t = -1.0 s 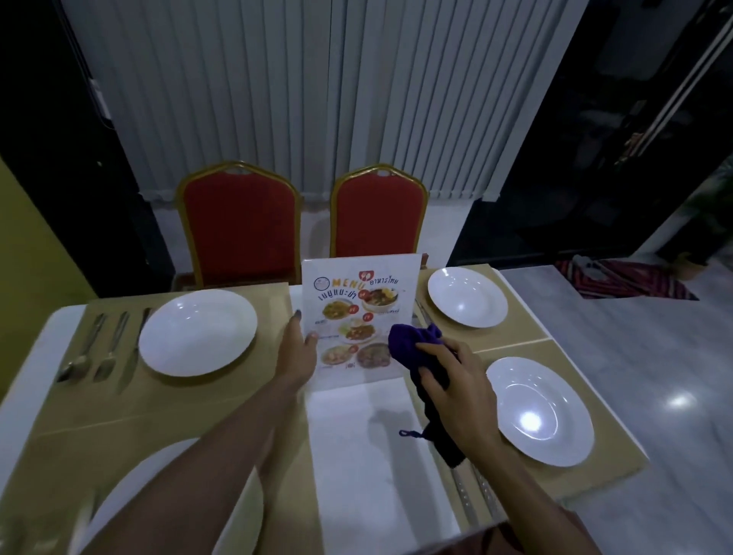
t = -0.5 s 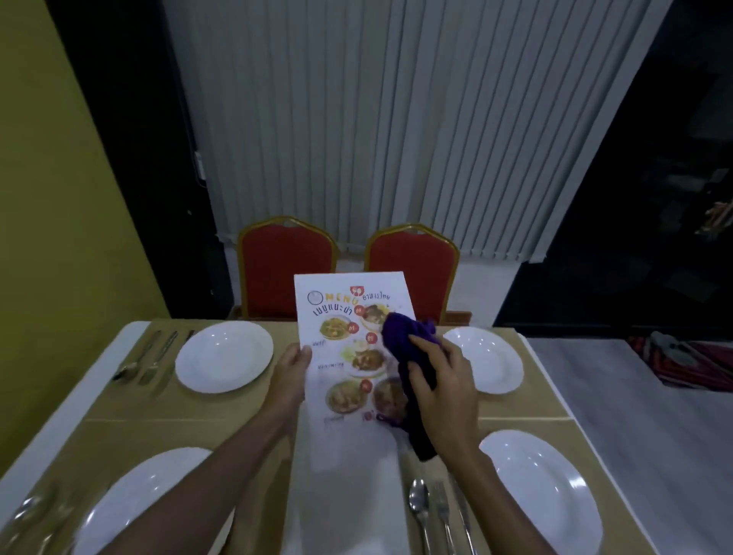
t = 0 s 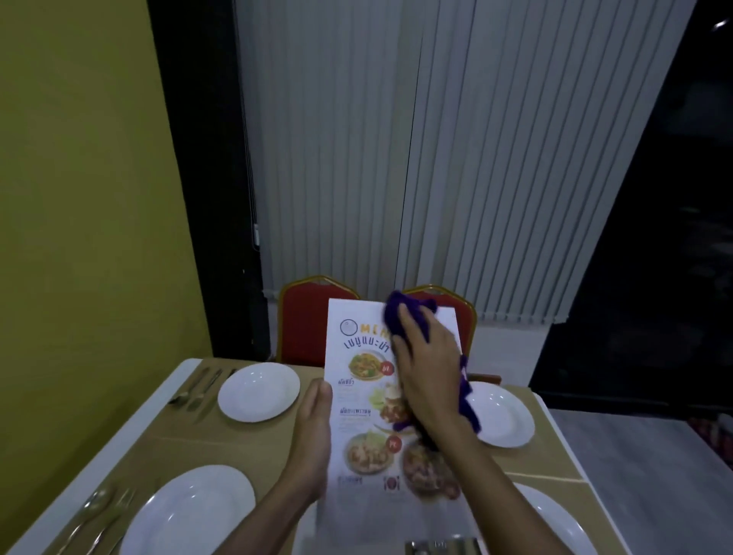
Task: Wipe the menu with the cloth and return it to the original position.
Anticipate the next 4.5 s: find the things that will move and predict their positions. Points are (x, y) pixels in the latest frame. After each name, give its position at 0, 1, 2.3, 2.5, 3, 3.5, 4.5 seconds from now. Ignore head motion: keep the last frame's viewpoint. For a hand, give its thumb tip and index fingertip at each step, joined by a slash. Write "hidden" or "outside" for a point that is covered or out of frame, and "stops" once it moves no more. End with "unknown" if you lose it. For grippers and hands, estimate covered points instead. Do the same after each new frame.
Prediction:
white laminated menu: (393, 412) (382, 407) (352, 368) (358, 378) (361, 383) (327, 427) (281, 387)
purple cloth: (428, 357) (351, 299) (368, 494) (352, 500) (356, 457) (398, 413) (359, 467)
left hand: (328, 381)/(347, 386) (302, 359)/(327, 368) (281, 348)/(303, 348) (287, 353)/(314, 359) (288, 368)/(311, 371) (259, 404)/(279, 406) (242, 388)/(252, 383)
right hand: (397, 337)/(405, 310) (324, 283)/(322, 253) (331, 511)/(317, 511) (321, 522)/(307, 520) (341, 466)/(333, 436) (389, 378)/(392, 356) (350, 459)/(358, 434)

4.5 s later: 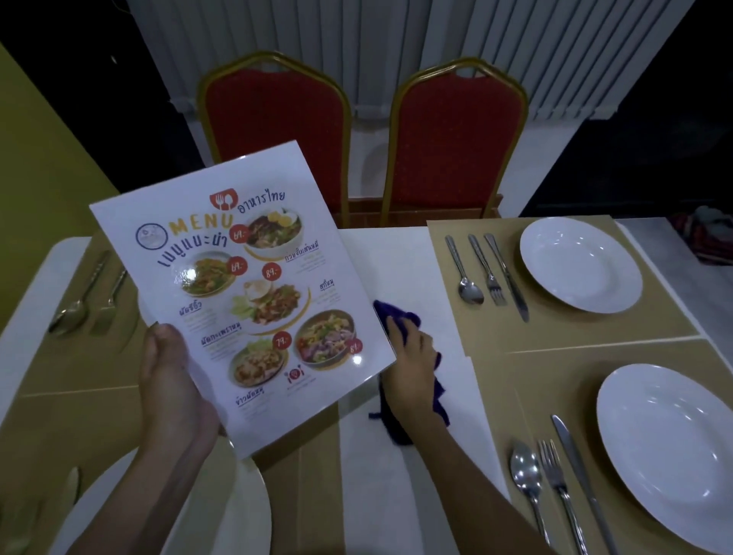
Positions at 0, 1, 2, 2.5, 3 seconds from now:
white laminated menu: (254, 293) (240, 293) (403, 305) (421, 298) (423, 302)
purple cloth: (405, 372) (429, 389) (437, 543) stops
left hand: (167, 318)/(189, 296) (141, 328)/(168, 302) (316, 315)/(334, 313) (344, 306)/(357, 301) (346, 320)/(362, 322)
right hand: (390, 362)/(395, 328) (390, 383)/(372, 366) (479, 350)/(478, 311) (505, 348)/(491, 323) (497, 341)/(486, 349)

